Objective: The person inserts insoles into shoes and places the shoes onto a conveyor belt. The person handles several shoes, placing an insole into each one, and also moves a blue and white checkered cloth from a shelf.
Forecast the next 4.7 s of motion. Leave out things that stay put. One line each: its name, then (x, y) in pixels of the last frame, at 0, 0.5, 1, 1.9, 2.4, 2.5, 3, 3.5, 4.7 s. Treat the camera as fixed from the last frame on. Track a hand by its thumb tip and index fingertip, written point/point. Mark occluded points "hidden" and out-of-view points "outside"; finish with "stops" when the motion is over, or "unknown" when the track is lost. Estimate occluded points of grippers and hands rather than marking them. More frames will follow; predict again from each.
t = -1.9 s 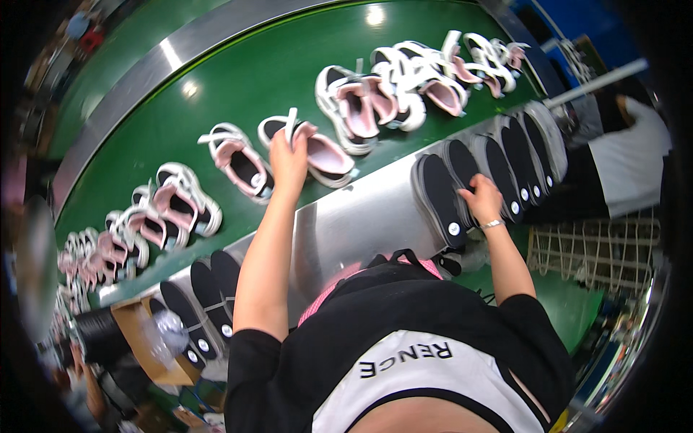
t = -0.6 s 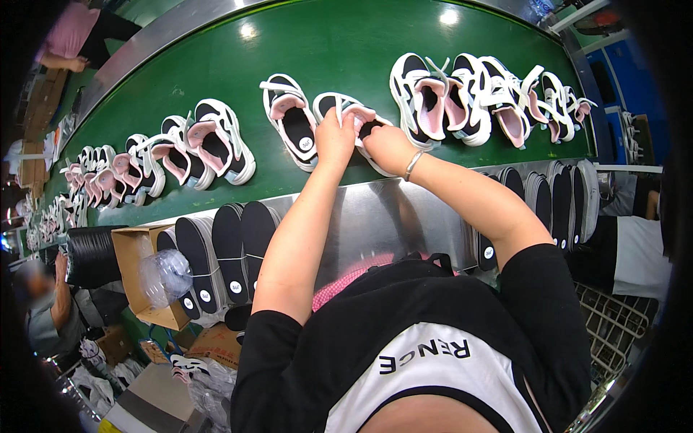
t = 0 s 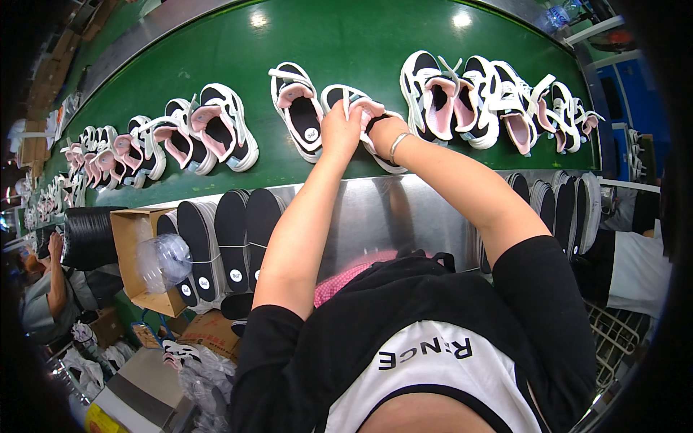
black and white sneaker: (365, 126) (367, 126) (364, 132) (327, 102) stops
black and white sneaker: (428, 95) (428, 95) (428, 95) (428, 95) (420, 95) (416, 99) (391, 93) (417, 143) (547, 314)
black and white sneaker: (476, 102) (476, 102) (476, 102) (476, 102) (476, 102) (476, 102) (464, 95) (479, 122) (495, 231)
black and white sneaker: (514, 108) (514, 108) (514, 108) (515, 107) (500, 104) (515, 99) (512, 91) stops
black and white sneaker: (545, 109) (545, 109) (545, 109) (545, 110) (527, 109) (539, 107) stops
left hand: (360, 107)/(348, 102) (363, 106)/(350, 101) (351, 117)/(343, 115) (395, 104)/(388, 79) (434, 153)/(438, 130) (432, 153)/(437, 130) (386, 141)/(383, 117) (426, 172)/(419, 160) outside
right hand: (377, 141)/(380, 140) (405, 168)/(403, 167) (407, 153)/(403, 141) (520, 122)/(527, 111) (519, 117)/(521, 125) (531, 109)/(534, 117) (448, 135)/(436, 112) (454, 150)/(453, 138) (500, 221)/(513, 215)

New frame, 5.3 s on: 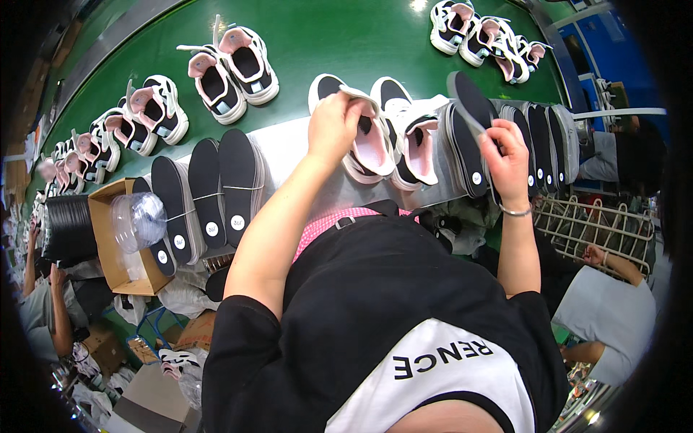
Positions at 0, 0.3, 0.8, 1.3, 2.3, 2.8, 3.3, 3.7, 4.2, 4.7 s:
black and white sneaker: (357, 130) (353, 134) (355, 133) (357, 137) (362, 136) (362, 144) (356, 141) (342, 145) (371, 128) (371, 128)
black and white sneaker: (407, 132) (407, 132) (407, 132) (407, 132) (407, 132) (407, 132) (407, 132) (407, 132) (444, 131) (435, 138)
black insole: (479, 117) (366, 142) (376, 147) (371, 136) (376, 143) (374, 159) (373, 144) (369, 150) stops
left hand: (359, 108)/(352, 96) (353, 102)/(344, 98) (362, 122)/(346, 110) (357, 145)/(347, 120) (360, 142)/(355, 114) (355, 144)/(349, 126) (360, 153)/(350, 131) (330, 143)/(322, 115) (447, 125)/(439, 104) (432, 116)/(419, 112)
right hand: (478, 140)/(482, 139) (388, 162)/(387, 160) (393, 172)/(398, 160) (363, 160)/(370, 162) (393, 183)/(389, 176) (408, 167)/(403, 160) (363, 165)/(369, 167) (423, 141)/(422, 132) (492, 152)/(505, 145) (508, 140)/(508, 145)

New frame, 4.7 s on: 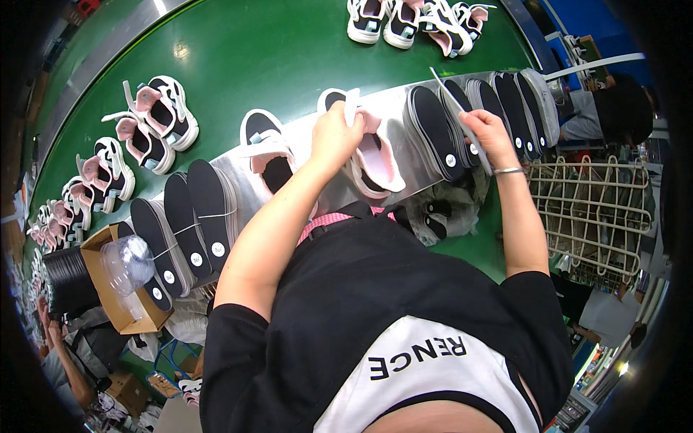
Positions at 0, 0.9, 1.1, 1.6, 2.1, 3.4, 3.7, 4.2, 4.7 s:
black and white sneaker: (270, 155) (270, 155) (270, 155) (270, 155) (270, 155) (270, 155) (310, 145) (222, 66) (213, 78)
black and white sneaker: (362, 143) (366, 138) (367, 137) (368, 134) (372, 134) (382, 143) (385, 138) (266, 70) (261, 69)
black insole: (277, 174) (277, 174) (277, 174) (277, 174) (277, 174) (277, 174) (322, 158) (257, 111) (214, 81)
black insole: (462, 119) (383, 140) (382, 138) (384, 131) (388, 139) (399, 148) (399, 151) (270, 76) (268, 74)
left hand: (361, 115)/(348, 112) (365, 119)/(351, 118) (368, 120)/(354, 121) (371, 118)/(356, 120) (369, 118)/(356, 118) (367, 142)/(348, 126) (368, 169)/(328, 131) (258, 67)/(232, 48) (345, 179)/(325, 153)
right hand: (461, 121)/(464, 124) (400, 163)/(404, 162) (387, 156)/(392, 155) (387, 150)/(386, 147) (406, 173)/(406, 166) (409, 163)/(407, 153) (410, 163)/(406, 157) (404, 76)/(403, 59) (377, 48)/(375, 31)

